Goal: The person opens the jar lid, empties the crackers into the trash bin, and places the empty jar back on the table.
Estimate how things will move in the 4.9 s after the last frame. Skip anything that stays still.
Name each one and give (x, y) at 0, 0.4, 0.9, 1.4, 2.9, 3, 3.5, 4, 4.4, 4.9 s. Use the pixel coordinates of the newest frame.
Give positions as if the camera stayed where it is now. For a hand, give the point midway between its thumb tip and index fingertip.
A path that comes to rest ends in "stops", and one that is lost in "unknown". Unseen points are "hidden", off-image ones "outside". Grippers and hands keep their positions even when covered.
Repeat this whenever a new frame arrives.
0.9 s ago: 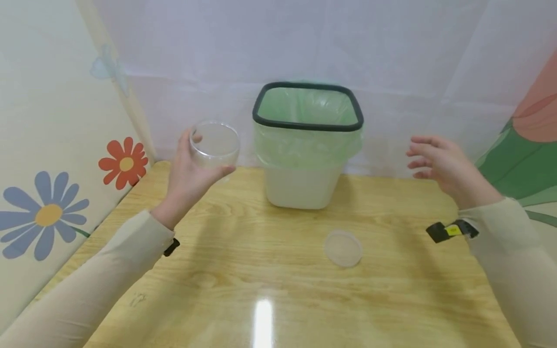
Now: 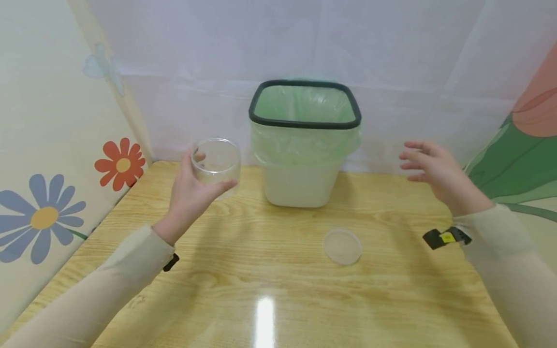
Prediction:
clear plastic jar: (217, 168) (219, 174) (223, 183) (228, 193) (241, 205) (241, 206) (245, 212) (247, 215) (253, 219) (255, 222)
left hand: (208, 162) (211, 168) (211, 179) (217, 188) (230, 200) (229, 201) (233, 206) (236, 210) (243, 214) (244, 218)
right hand: (394, 144) (394, 147) (394, 151) (391, 154) (387, 169) (387, 171) (385, 178) (385, 184) (383, 189) (380, 195)

